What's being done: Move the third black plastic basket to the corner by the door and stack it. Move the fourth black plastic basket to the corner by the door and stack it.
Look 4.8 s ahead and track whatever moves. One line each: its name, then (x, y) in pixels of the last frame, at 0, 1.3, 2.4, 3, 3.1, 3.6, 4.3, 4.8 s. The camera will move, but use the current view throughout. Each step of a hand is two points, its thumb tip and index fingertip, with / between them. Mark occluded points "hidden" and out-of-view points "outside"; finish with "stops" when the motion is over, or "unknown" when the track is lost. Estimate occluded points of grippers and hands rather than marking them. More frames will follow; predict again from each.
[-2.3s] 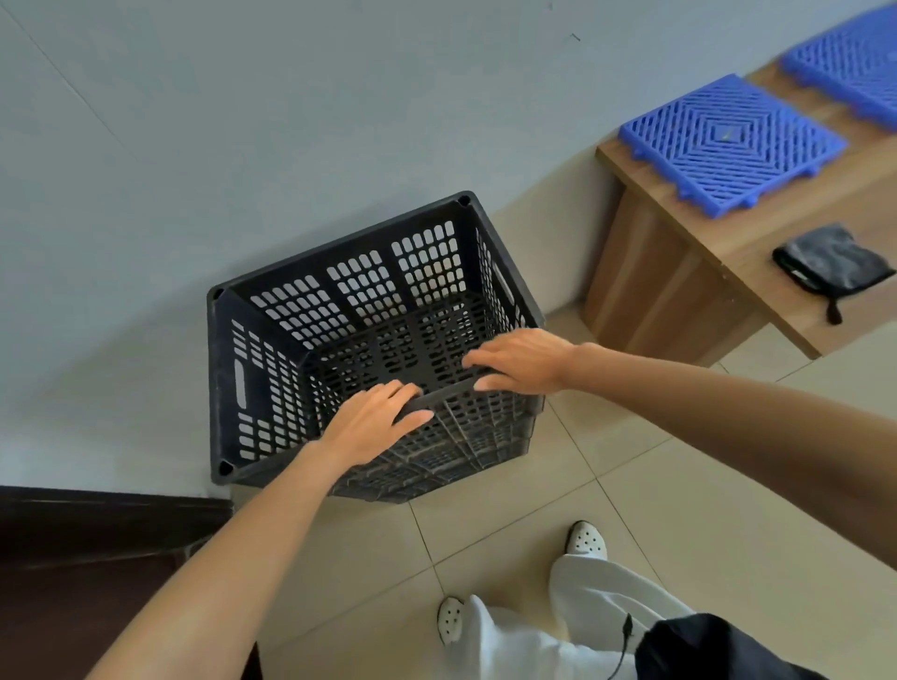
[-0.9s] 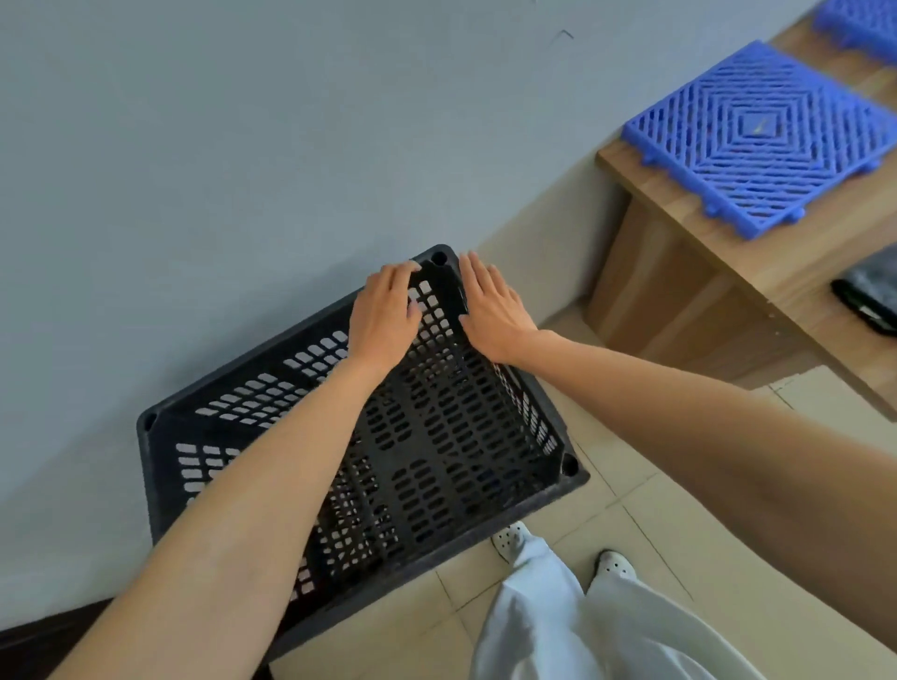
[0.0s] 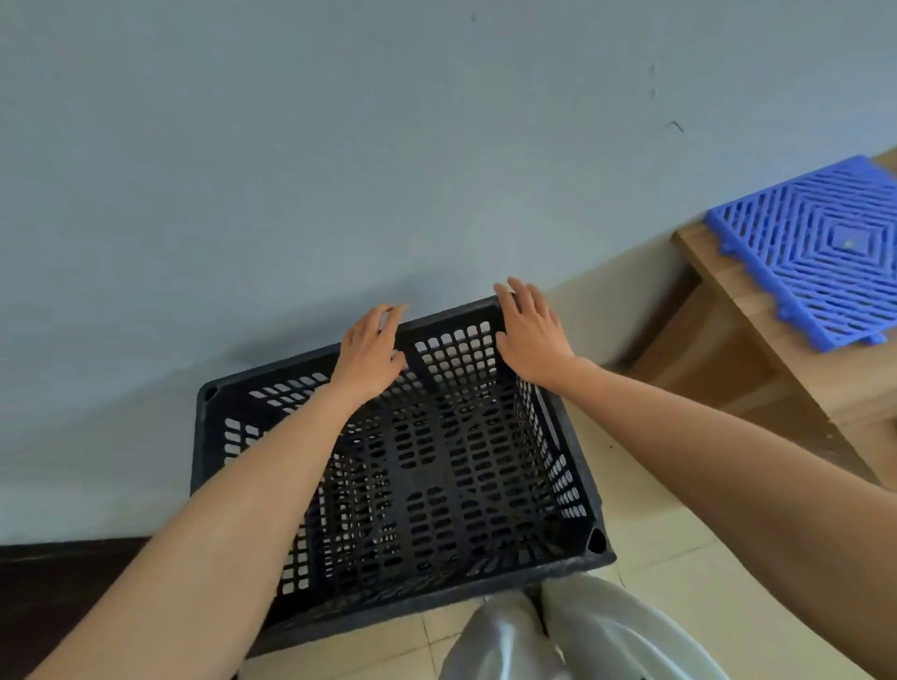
black plastic basket: (406, 470) (414, 474) (406, 483) (392, 491) stops
left hand: (400, 352)/(401, 305) (256, 428)/(236, 366) (213, 550)/(200, 535) outside/(196, 669) outside outside unknown
right hand: (508, 333)/(499, 283) (296, 403)/(270, 355) (169, 546)/(166, 536) (159, 595)/(159, 587) (160, 651)/(154, 642) outside unknown

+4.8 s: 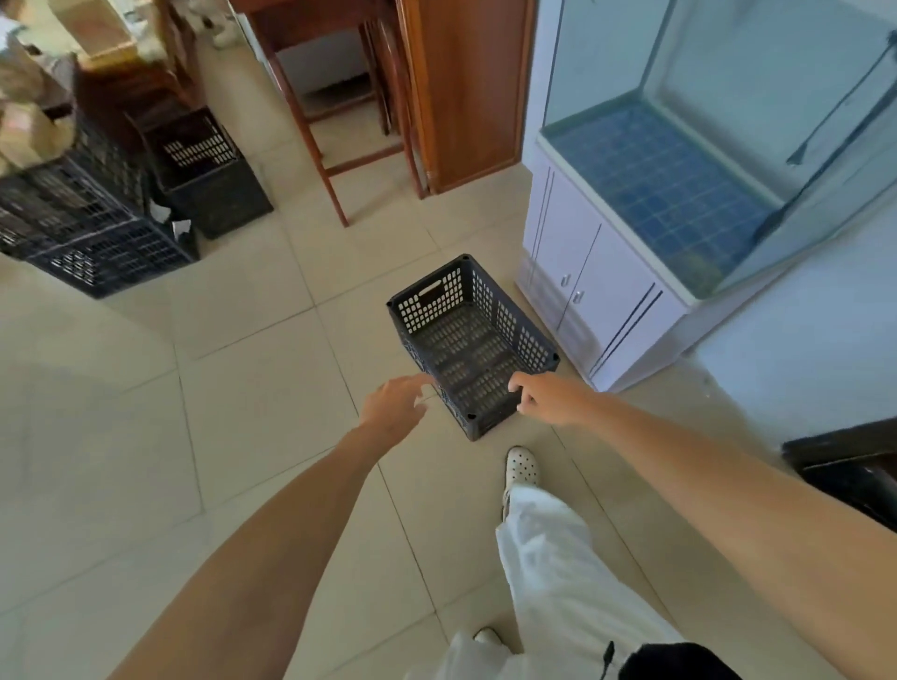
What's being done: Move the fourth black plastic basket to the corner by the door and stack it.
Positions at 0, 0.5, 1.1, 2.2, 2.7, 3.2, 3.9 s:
black plastic basket: (471, 346) (471, 346) (469, 341) (441, 323) (351, 281) (221, 353) (327, 570)
left hand: (424, 400)/(433, 378) (413, 285)/(417, 277) (418, 319)/(401, 331) (380, 281)/(363, 294) (247, 268)/(235, 267) (115, 377)/(80, 392) (392, 587)/(381, 646)
right hand: (520, 403)/(512, 389) (495, 277)/(491, 275) (494, 298)/(500, 297) (470, 253)/(481, 260) (364, 188)/(375, 193) (170, 236)/(184, 244) (128, 535)/(139, 525)

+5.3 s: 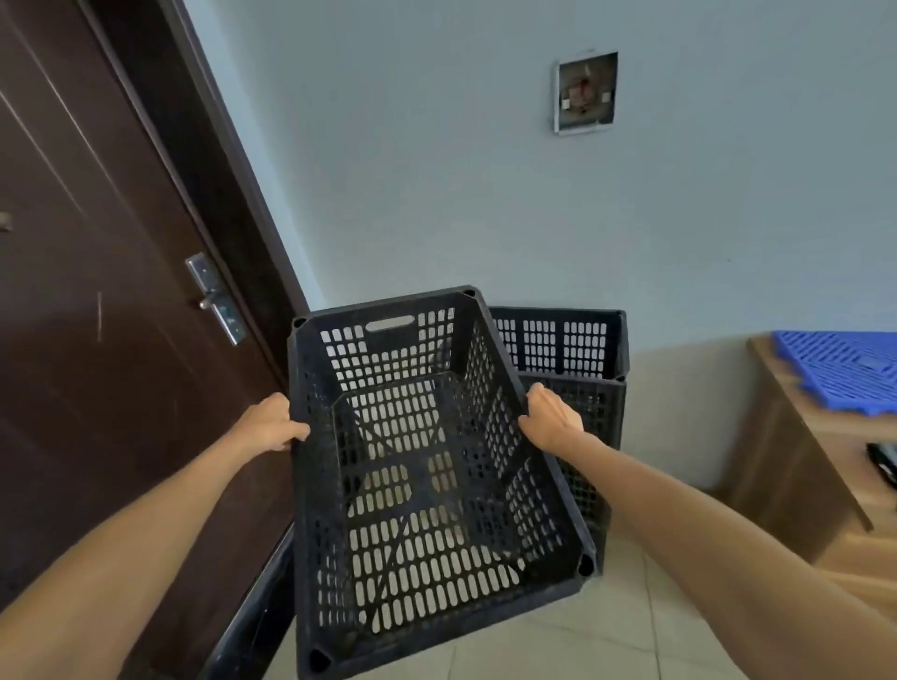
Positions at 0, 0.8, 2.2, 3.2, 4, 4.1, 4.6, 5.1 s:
black plastic basket: (423, 477) (477, 309) (482, 294) (513, 272) (498, 275) (503, 277) (518, 276) (500, 272)
left hand: (306, 435)/(292, 424) (408, 256)/(408, 257) (482, 224)/(487, 225) (537, 213)/(545, 218) (496, 280)/(509, 250) (493, 275)/(501, 239) (488, 270)/(496, 252) (453, 263)/(455, 259)
right hand: (525, 416)/(532, 406) (551, 245)/(562, 248) (558, 265)/(580, 272) (493, 252)/(505, 263) (528, 257)/(541, 249) (526, 258)/(538, 248) (524, 260)/(540, 251) (483, 255)/(506, 267)

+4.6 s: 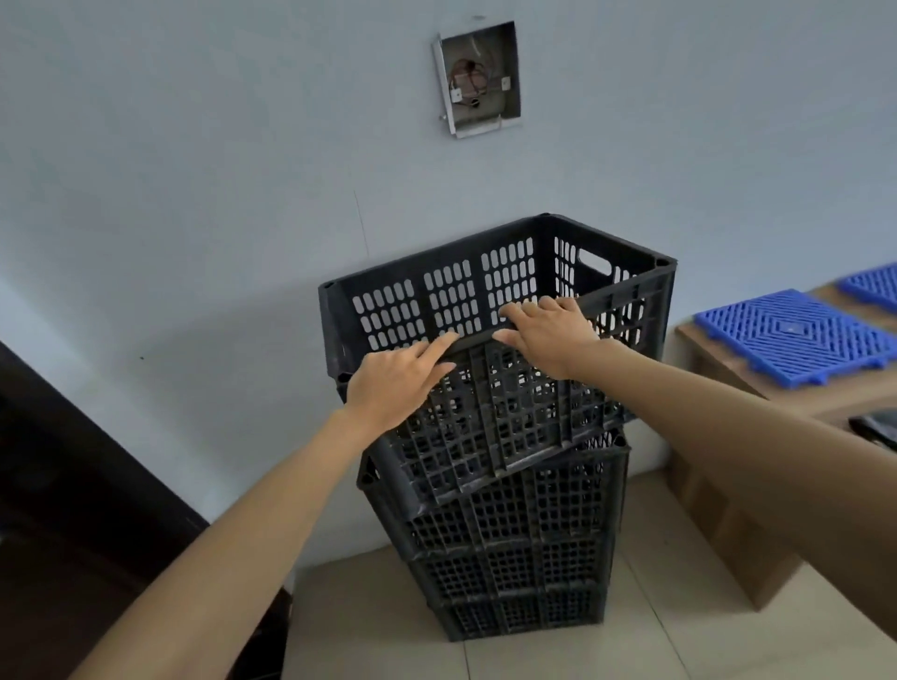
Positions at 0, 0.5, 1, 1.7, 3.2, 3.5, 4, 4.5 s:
black plastic basket: (493, 358) (466, 359) (457, 368) (445, 371) (457, 356) (472, 343) (485, 339) (485, 333)
left hand: (450, 364)/(449, 328) (383, 362)/(379, 350) (368, 395)/(365, 359) (368, 395)/(364, 360) (478, 342)/(474, 326) (564, 293)/(552, 321) (561, 299)/(547, 321) (568, 241)/(572, 243)
right hand: (498, 332)/(506, 309) (434, 341)/(469, 347) (463, 377)/(456, 353) (468, 371)/(464, 369) (527, 329)/(528, 307) (562, 322)/(578, 320) (566, 322)/(560, 310) (583, 267)/(599, 233)

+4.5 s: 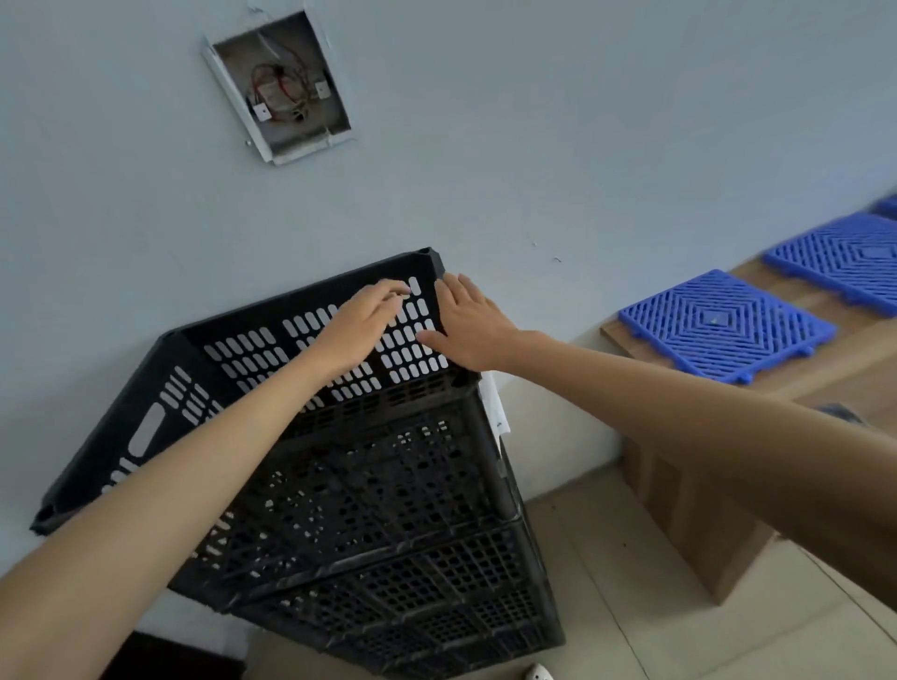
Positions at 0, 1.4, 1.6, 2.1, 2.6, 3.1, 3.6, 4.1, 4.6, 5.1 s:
black plastic basket: (301, 435) (328, 415) (339, 425) (333, 423) (314, 431) (314, 422) (312, 438) (314, 444) (293, 453) (297, 444)
left hand: (399, 297)/(413, 293) (305, 301)/(310, 269) (216, 336)/(219, 304) (178, 359)/(161, 330) (188, 366)/(169, 327) (143, 388)/(127, 351) (141, 448)/(139, 414) (125, 459)/(156, 445) (113, 464)/(149, 482) (146, 452)/(126, 517)
right hand: (419, 329)/(443, 277) (374, 283)/(353, 266) (321, 297)/(302, 283) (211, 329)/(190, 306) (230, 351)/(194, 316) (161, 395)/(138, 344) (100, 503)/(131, 437) (169, 519)/(157, 465) (295, 471)/(276, 431) (319, 441)/(302, 405)

